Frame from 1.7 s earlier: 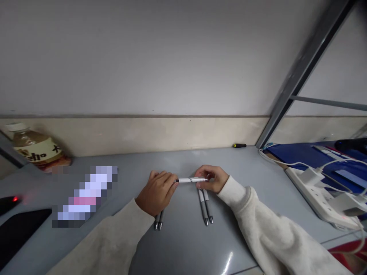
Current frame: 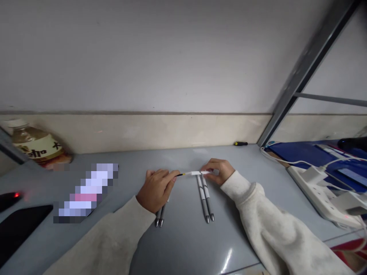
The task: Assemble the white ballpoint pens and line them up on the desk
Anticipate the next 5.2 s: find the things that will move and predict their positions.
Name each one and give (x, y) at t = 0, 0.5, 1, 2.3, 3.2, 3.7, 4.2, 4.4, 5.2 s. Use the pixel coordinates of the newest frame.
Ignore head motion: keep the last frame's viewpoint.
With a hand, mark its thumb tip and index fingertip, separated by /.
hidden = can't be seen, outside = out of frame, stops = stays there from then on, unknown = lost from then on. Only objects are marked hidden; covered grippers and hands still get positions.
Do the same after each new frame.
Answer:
white ballpoint pen with gray grip: (186, 174) (184, 179) (185, 182) (185, 181) (184, 182) (184, 184) (183, 182) (184, 179) (213, 174)
left hand: (174, 178)/(180, 176) (178, 181)/(182, 182) (180, 183)/(180, 187) (180, 183)/(183, 185) (180, 184)/(182, 188) (178, 183)/(177, 192) (176, 180)/(176, 191) (178, 181)/(179, 186) (169, 176)/(168, 177)
right hand: (204, 175)/(200, 173) (197, 180)/(193, 176) (195, 182)/(196, 181) (196, 179)/(199, 182) (195, 181)/(198, 183) (194, 191)/(190, 175) (193, 183)/(193, 186) (196, 177)/(195, 179) (211, 157)/(210, 147)

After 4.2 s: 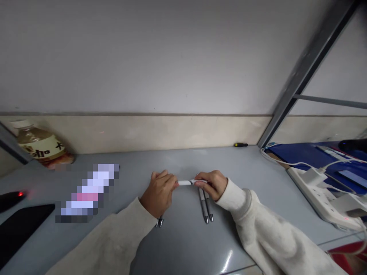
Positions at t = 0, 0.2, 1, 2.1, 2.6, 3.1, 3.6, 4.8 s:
white ballpoint pen with gray grip: (182, 183) (183, 180) (212, 175) (210, 176) (218, 191) (209, 196) (210, 197) (210, 200)
white ballpoint pen with gray grip: (202, 199) (202, 199) (202, 199) (202, 199) (202, 199) (202, 199) (202, 199) (193, 198)
white ballpoint pen with gray grip: (165, 203) (165, 203) (165, 203) (166, 202) (170, 202) (174, 201) (173, 201) (175, 197)
left hand: (176, 181)/(176, 191) (178, 181)/(179, 187) (169, 177)/(168, 178) (169, 187)/(169, 188) (172, 187)/(174, 186) (173, 190)/(180, 190) (178, 193)/(179, 199) (175, 191)/(180, 190)
right hand: (193, 183)/(192, 187) (195, 177)/(195, 179) (211, 158)/(210, 148) (206, 162)/(204, 164) (205, 177)/(212, 179) (210, 178)/(204, 178) (207, 179)/(200, 175) (196, 188)/(190, 187)

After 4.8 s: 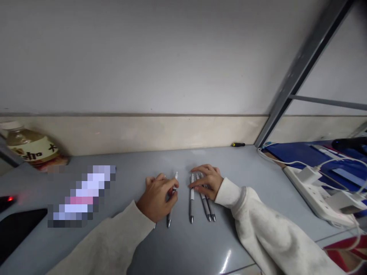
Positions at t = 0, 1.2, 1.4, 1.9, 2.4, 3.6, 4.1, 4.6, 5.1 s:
white ballpoint pen with gray grip: (192, 199) (203, 199) stops
white ballpoint pen with gray grip: (173, 199) (172, 199) (172, 199) (172, 198) (172, 198) (176, 200) (175, 200) (179, 193) (179, 184)
left hand: (173, 192)/(178, 191) (173, 192)/(177, 192) (173, 191)/(177, 192) (173, 191)/(177, 192) (173, 192)/(177, 192) (178, 198)/(180, 195) (178, 197)/(183, 194) (183, 195)/(185, 191) (180, 184)/(174, 192)
right hand: (194, 189)/(188, 188) (204, 186)/(199, 194) (206, 185)/(202, 193) (209, 179)/(200, 184) (210, 175)/(202, 174) (205, 178)/(198, 179) (200, 179)/(192, 172) (196, 181)/(196, 182) (198, 176)/(200, 188)

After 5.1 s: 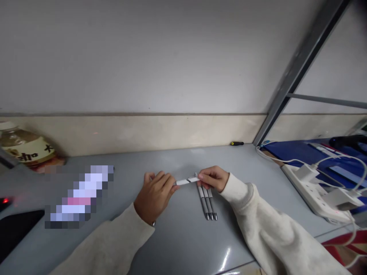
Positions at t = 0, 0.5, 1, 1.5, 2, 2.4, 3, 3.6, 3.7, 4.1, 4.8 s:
white ballpoint pen with gray grip: (178, 183) (179, 183) (179, 185) (180, 185) (181, 183) (183, 183) (179, 176) (180, 177) (182, 177) (181, 182) (181, 181)
left hand: (178, 184)/(173, 191) (175, 184)/(171, 194) (177, 185)/(170, 195) (177, 185)/(172, 195) (176, 185)/(175, 192) (176, 185)/(183, 184) (171, 180)/(177, 180) (172, 180)/(178, 179) (173, 181)/(179, 180) (177, 184)/(177, 191) (177, 185)/(176, 190)
right hand: (197, 175)/(199, 187) (195, 179)/(194, 179) (195, 183)/(196, 181) (195, 181)/(195, 179) (196, 183)/(196, 181) (199, 181)/(196, 180) (204, 167)/(199, 168) (201, 171)/(196, 170) (199, 172)/(195, 172) (195, 178)/(190, 176) (194, 183)/(189, 170)

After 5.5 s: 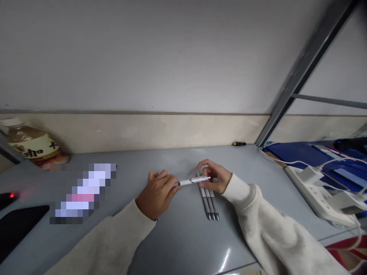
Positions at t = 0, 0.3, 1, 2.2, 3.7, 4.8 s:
white ballpoint pen with gray grip: (183, 183) (183, 183) (183, 184) (206, 172) (198, 191) (189, 196)
left hand: (179, 185)/(177, 191) (179, 185)/(177, 191) (179, 186)/(177, 191) (181, 188)/(180, 183) (166, 180)/(165, 175) (164, 183)/(165, 181)
right hand: (197, 182)/(198, 177) (198, 183)/(199, 177) (198, 177)/(201, 183) (209, 159)/(206, 156) (192, 181)/(190, 164) (187, 205)/(184, 199)

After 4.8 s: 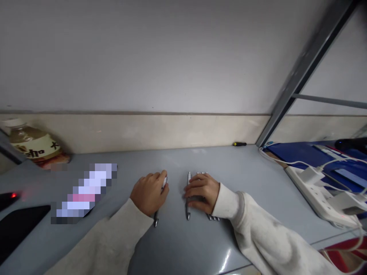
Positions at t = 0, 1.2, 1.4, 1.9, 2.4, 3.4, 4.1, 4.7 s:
white ballpoint pen with gray grip: (188, 196) (200, 197) stops
white ballpoint pen with gray grip: (161, 199) (161, 201) (167, 197) (173, 189) (175, 182) (175, 192) (174, 192) (173, 190)
left hand: (164, 183)/(165, 181) (163, 190)/(167, 184) (169, 193)/(174, 188) (179, 189)/(178, 187) (169, 182)/(166, 188) (174, 187)/(173, 193) (173, 187)/(169, 196) (169, 188)/(169, 193)
right hand: (186, 206)/(184, 199) (194, 192)/(191, 182) (194, 185)/(191, 174) (191, 185)/(201, 193) (194, 180)/(200, 201) (193, 199)/(210, 203) (194, 192)/(210, 201) (194, 188)/(194, 189)

